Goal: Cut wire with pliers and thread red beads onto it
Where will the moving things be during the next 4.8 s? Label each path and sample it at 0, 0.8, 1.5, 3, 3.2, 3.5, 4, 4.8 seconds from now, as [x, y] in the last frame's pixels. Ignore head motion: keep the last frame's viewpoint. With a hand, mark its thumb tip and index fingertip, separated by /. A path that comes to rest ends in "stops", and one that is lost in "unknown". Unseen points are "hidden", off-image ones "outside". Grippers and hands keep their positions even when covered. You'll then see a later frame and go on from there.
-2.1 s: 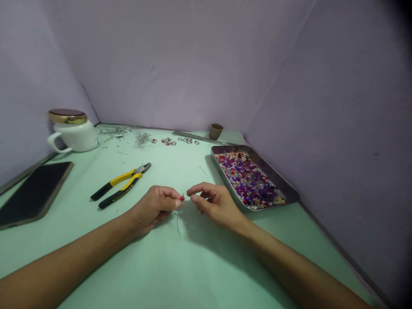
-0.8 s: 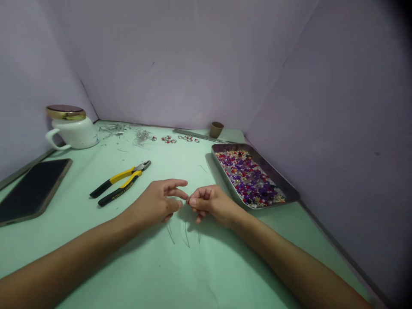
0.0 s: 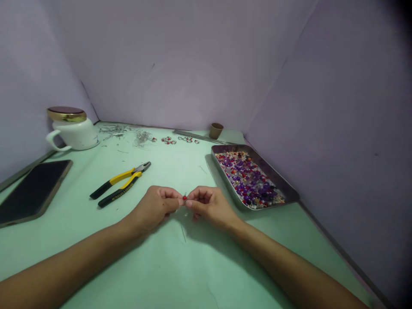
left hand: [185, 202]/[181, 207] [183, 198]/[180, 204] [189, 209]/[183, 216] [188, 201]/[186, 208] [186, 202]/[186, 208] [185, 202]/[184, 209] [185, 201]/[183, 207] [188, 202]/[184, 211]
right hand: [184, 204]/[189, 204] [185, 200]/[187, 203] [189, 197]/[193, 206] [187, 207]/[190, 201] [186, 206]/[190, 203] [186, 206]/[189, 206] [187, 205]/[188, 203] [186, 200]/[190, 204]

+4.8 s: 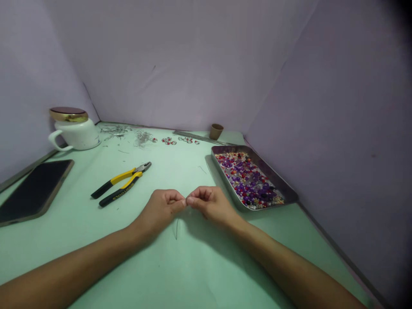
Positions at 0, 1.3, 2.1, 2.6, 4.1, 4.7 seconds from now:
thin wire with red bead: [186, 202] [182, 192] [185, 198] [186, 196] [186, 198] [178, 190]
left hand: [188, 202]/[184, 211] [183, 192]/[179, 198] [185, 200]/[184, 203] [185, 198]/[183, 203] [187, 201]/[186, 206] [180, 190]/[176, 192]
right hand: [186, 200]/[189, 203] [184, 202]/[182, 206] [188, 199]/[181, 197] [187, 199]/[182, 197] [188, 199]/[187, 201] [194, 192]/[191, 197]

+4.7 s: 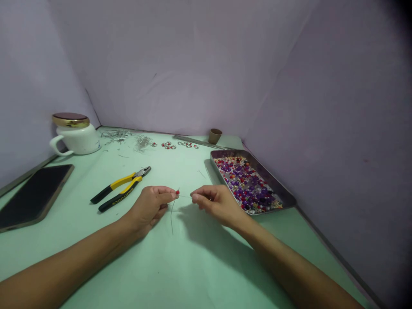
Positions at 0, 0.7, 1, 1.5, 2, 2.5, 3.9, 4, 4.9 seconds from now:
small white bead: hidden hidden hidden hidden hidden [239, 169] [220, 183] [220, 183] [201, 196]
right hand: [193, 196]/[190, 201] [228, 185]/[224, 180] [235, 186]/[229, 183] [238, 183]/[234, 182] [238, 176]/[237, 181] [243, 168]/[234, 169] [222, 186]/[215, 179] [221, 186]/[215, 180] [202, 197]/[199, 196]

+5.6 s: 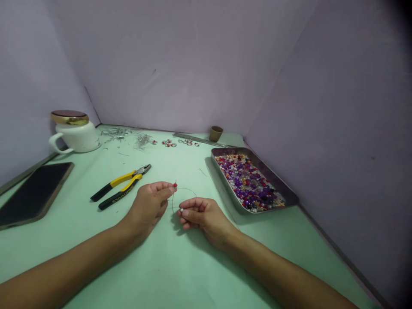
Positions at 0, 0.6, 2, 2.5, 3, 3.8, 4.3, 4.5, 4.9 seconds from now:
thin wire with red bead: [175, 186] [171, 180] [173, 187] [176, 197] [183, 203] [184, 204] stops
small white bead: [182, 210] [178, 218] [177, 216] [176, 229] [181, 219] [183, 212] [186, 209] stops
left hand: [177, 187]/[174, 192] [172, 181]/[171, 184] [176, 189]/[166, 195] [178, 198]/[168, 202] [183, 204]/[175, 211] [187, 205]/[176, 213] [187, 203]/[184, 211] [188, 204]/[185, 212] [187, 206]/[186, 216]
right hand: [180, 213]/[181, 207] [176, 222]/[176, 214] [179, 208]/[178, 217] [199, 229]/[179, 214] [187, 219]/[184, 205] [185, 218]/[185, 205] [190, 212]/[187, 206] [192, 211]/[187, 205] [193, 206]/[193, 205]

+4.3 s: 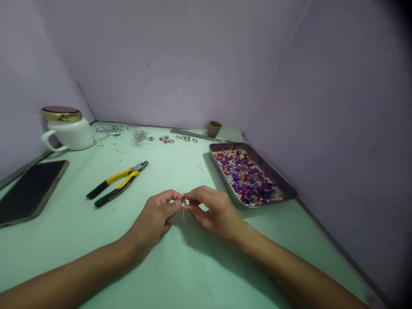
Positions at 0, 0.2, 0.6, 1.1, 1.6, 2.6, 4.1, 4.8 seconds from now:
thin wire with red bead: [183, 199] [184, 199] [184, 201] [183, 200] [183, 200] [184, 203] [186, 202] [183, 220]
left hand: [184, 199]/[181, 207] [185, 199]/[182, 208] [184, 201]/[183, 212] [184, 200]/[180, 212] [184, 202]/[182, 213] [184, 209]/[186, 215] [187, 204]/[179, 212] [185, 223]/[173, 226]
right hand: [188, 207]/[184, 202] [189, 206]/[184, 201] [190, 201]/[190, 200] [186, 209]/[187, 209] [181, 205]/[183, 200] [185, 205]/[189, 207] [176, 213]/[184, 218] [182, 227]/[184, 219]

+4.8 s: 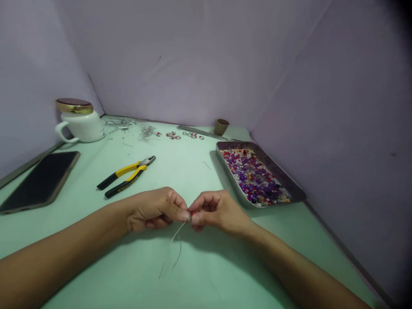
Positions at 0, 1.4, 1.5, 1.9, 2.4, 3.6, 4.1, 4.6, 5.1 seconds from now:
thin wire with red bead: [191, 215] [194, 192] [197, 188] [193, 188] [194, 183] [182, 190] [181, 193] [181, 195] [180, 197]
small white bead: hidden [196, 196] [198, 191] [195, 190] [196, 182] [182, 187] [181, 189] [182, 192] [181, 194]
left hand: [192, 218]/[180, 220] [173, 167]/[177, 156] [164, 159]/[163, 151] [182, 182]/[176, 194] [178, 178]/[173, 188] [183, 187]/[184, 194] [180, 191]/[181, 198] [181, 194]/[181, 199] [182, 194]/[178, 201]
right hand: [189, 221]/[191, 214] [199, 195]/[206, 198] [202, 191]/[206, 194] [198, 191]/[201, 193] [198, 182]/[201, 187] [185, 192]/[185, 189] [183, 194]/[184, 193] [185, 197]/[185, 192] [183, 199]/[182, 193]

